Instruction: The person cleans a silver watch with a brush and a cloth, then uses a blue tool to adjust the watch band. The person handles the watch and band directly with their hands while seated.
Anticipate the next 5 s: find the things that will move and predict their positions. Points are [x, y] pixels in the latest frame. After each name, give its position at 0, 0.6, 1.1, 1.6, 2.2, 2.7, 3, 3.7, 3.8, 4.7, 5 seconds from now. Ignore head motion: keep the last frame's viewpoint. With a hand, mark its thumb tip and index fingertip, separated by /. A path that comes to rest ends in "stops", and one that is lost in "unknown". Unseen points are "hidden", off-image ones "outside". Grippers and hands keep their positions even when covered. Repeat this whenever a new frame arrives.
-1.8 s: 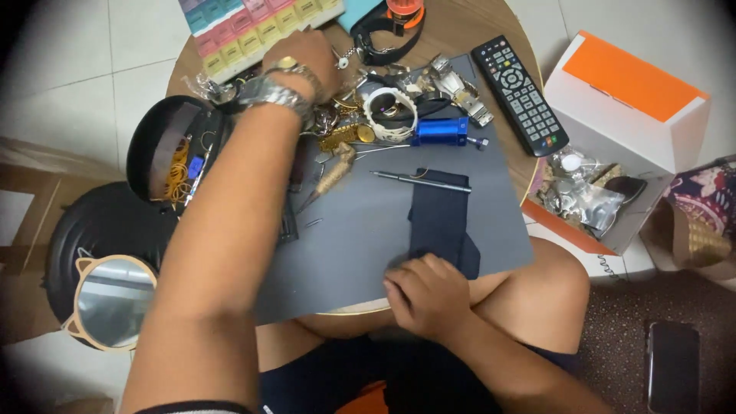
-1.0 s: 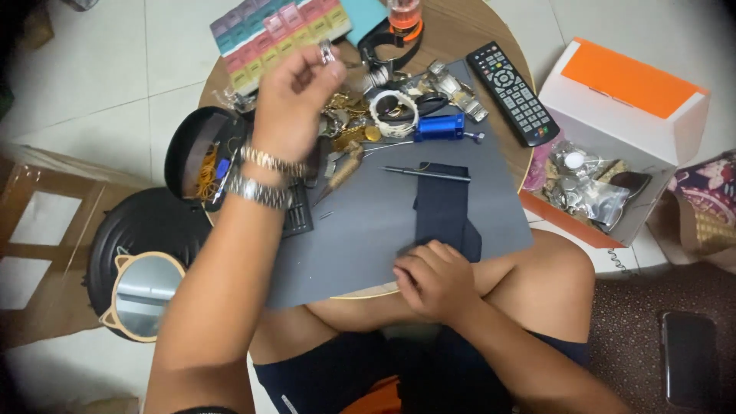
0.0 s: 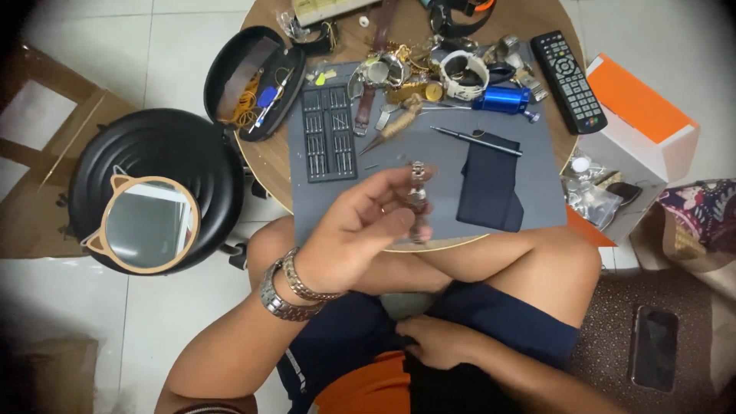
small silver metal-band watch: [417, 200] [434, 212] [440, 223] [440, 250] [391, 280] [428, 264] [443, 269] [440, 264] [442, 265] [434, 266] [432, 261]
left hand: [410, 216]/[428, 172] [417, 208]/[434, 220] [411, 219]/[421, 238] [428, 242]/[437, 248] [354, 240]/[371, 250] [396, 244]/[406, 239] [422, 263]/[432, 261] [427, 251]/[440, 245] [424, 259]/[441, 252] [418, 272]/[438, 252] [418, 269]/[437, 249]
right hand: [410, 350]/[405, 348] [466, 265]/[473, 213] [460, 235]/[454, 213] [442, 256]/[443, 204] [409, 306]/[399, 305] [509, 284]/[489, 263] [482, 274]/[472, 278] [464, 276]/[458, 264] [457, 275]/[455, 257] [474, 266]/[474, 261] [476, 259]/[471, 259]

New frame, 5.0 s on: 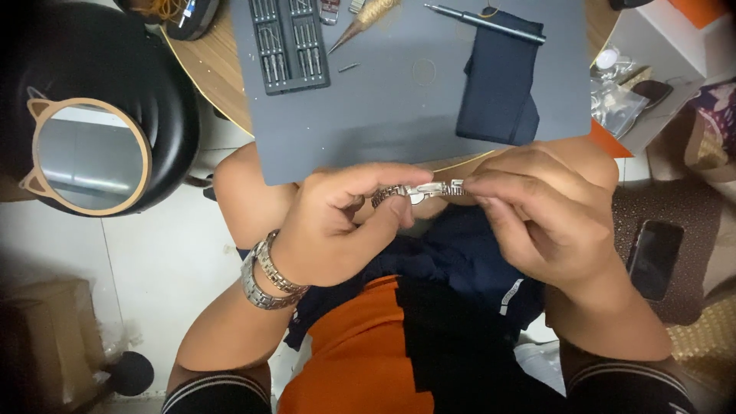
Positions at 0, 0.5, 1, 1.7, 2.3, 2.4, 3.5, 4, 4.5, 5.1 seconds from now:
small silver metal-band watch: [421, 192] [421, 193] [423, 189] [429, 191] [422, 186] [423, 184] [440, 189] [440, 189] [445, 201] [436, 188]
left hand: [402, 202]/[427, 175] [403, 201]/[429, 177] [404, 201]/[431, 178] [415, 195]/[433, 143] [420, 188]/[441, 152] [422, 185]/[443, 163] [422, 175]/[441, 149] [421, 175]/[440, 150] [426, 186]/[444, 157] [429, 188]/[442, 157]
right hand: [479, 187]/[472, 187] [478, 193]/[464, 190] [480, 184]/[467, 193] [459, 202]/[473, 156] [440, 198]/[447, 193] [440, 196]/[443, 192] [454, 179]/[444, 171] [453, 180]/[444, 170] [456, 185]/[447, 173] [450, 186]/[442, 177]

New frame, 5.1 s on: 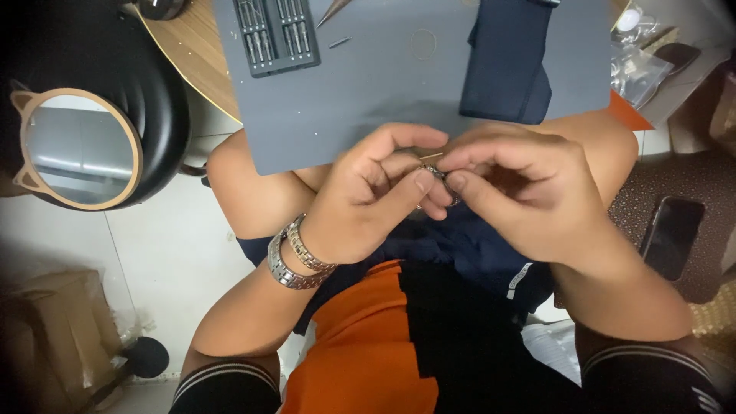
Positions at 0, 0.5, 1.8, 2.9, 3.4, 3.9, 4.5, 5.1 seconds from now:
small silver metal-band watch: [436, 177] [443, 180] [472, 218] [471, 193] [451, 179] [449, 173] [456, 182] [455, 180]
left hand: [428, 178]/[442, 142] [421, 173]/[441, 146] [450, 217]/[463, 205] [433, 202]/[434, 186] [405, 178]/[424, 165] [442, 181]/[443, 172] [449, 197]/[449, 183] [446, 193]/[447, 181]
right hand: [451, 174]/[442, 164] [442, 189]/[438, 161] [498, 215]/[493, 195] [494, 180]/[485, 170] [495, 168]/[486, 158] [465, 170]/[478, 152] [471, 179]/[470, 176] [475, 173]/[467, 171]

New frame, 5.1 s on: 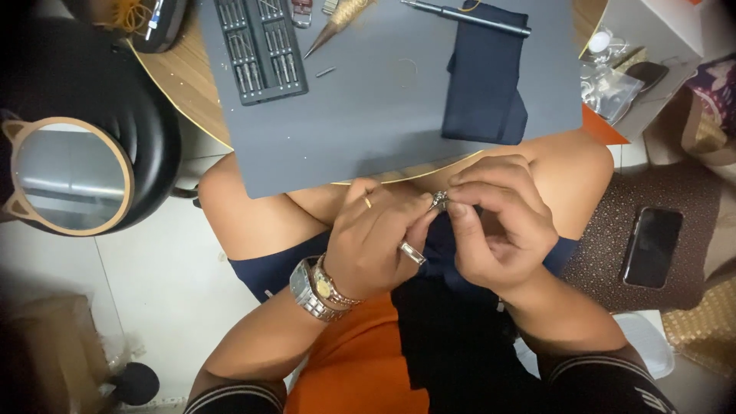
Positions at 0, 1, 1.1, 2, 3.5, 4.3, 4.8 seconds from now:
small silver metal-band watch: [437, 201] [403, 188] [424, 167] [397, 26] [421, 54] [414, 55] [395, 52]
left hand: [429, 214]/[430, 203] [417, 163]/[420, 155] [415, 141]/[417, 128] [378, 21]/outside [392, 43]/[409, 48] [400, 53]/[399, 55] [404, 49]/[402, 36]
right hand: [456, 195]/[448, 194] [432, 192]/[421, 164] [445, 155]/[437, 145] [422, 26]/[425, 20] [430, 48]/[419, 48] [424, 45]/[420, 34] [423, 43]/[410, 31]

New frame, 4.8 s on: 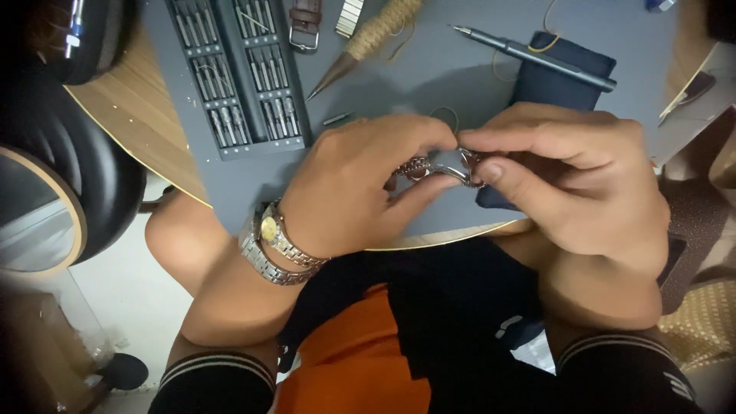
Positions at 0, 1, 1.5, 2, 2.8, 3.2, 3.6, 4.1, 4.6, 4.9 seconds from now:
small silver metal-band watch: [440, 170] [449, 186] [450, 188] [446, 184] [445, 182] [442, 186] [452, 182] [467, 178] [456, 177] [454, 174]
left hand: [456, 176]/[452, 147] [455, 189]/[439, 180] [454, 192]/[438, 174] [461, 192]/[462, 171] [460, 198]/[456, 155] [466, 197]/[462, 182] [461, 189]/[455, 166] [462, 181]/[458, 165] [465, 189]/[457, 173] [463, 191]/[459, 153]
right hand: [482, 166]/[464, 139] [477, 179]/[446, 166] [483, 191]/[453, 166] [479, 192]/[466, 172] [486, 204]/[476, 184] [484, 205]/[469, 186] [478, 205]/[472, 169] [473, 195]/[474, 156] [492, 181]/[490, 162] [493, 184]/[486, 156]

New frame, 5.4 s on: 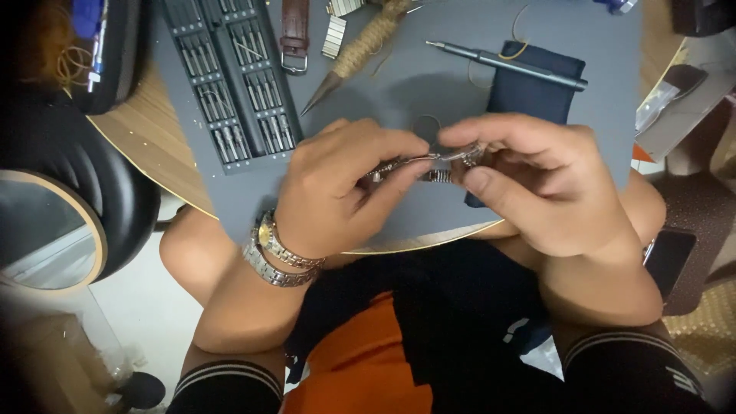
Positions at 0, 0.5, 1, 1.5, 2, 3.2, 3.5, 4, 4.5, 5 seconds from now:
small silver metal-band watch: [435, 166] [430, 154] [422, 160] [398, 179] [379, 195] [367, 192] [365, 197] [373, 204] stops
blue cylindrical watch tool: [609, 3] [609, 3] [609, 3] outside hidden [489, 243] [485, 243] [450, 248] [447, 242] [448, 238]
left hand: [426, 162]/[422, 154] [407, 156]/[413, 143] [417, 173]/[423, 153] [412, 234]/[434, 224] [404, 243]/[430, 248] [390, 238]/[398, 235] [393, 258]/[402, 235] [390, 262]/[402, 233] [405, 263]/[404, 230] [389, 264]/[400, 228]
right hand: [468, 176]/[450, 135] [468, 153]/[455, 129] [433, 169]/[421, 127] [574, 27]/outside [627, 22]/[634, 45] [482, 254]/[504, 221] [473, 251]/[500, 222] [435, 257]/[459, 223] [426, 238]/[447, 226] [432, 238]/[454, 224]

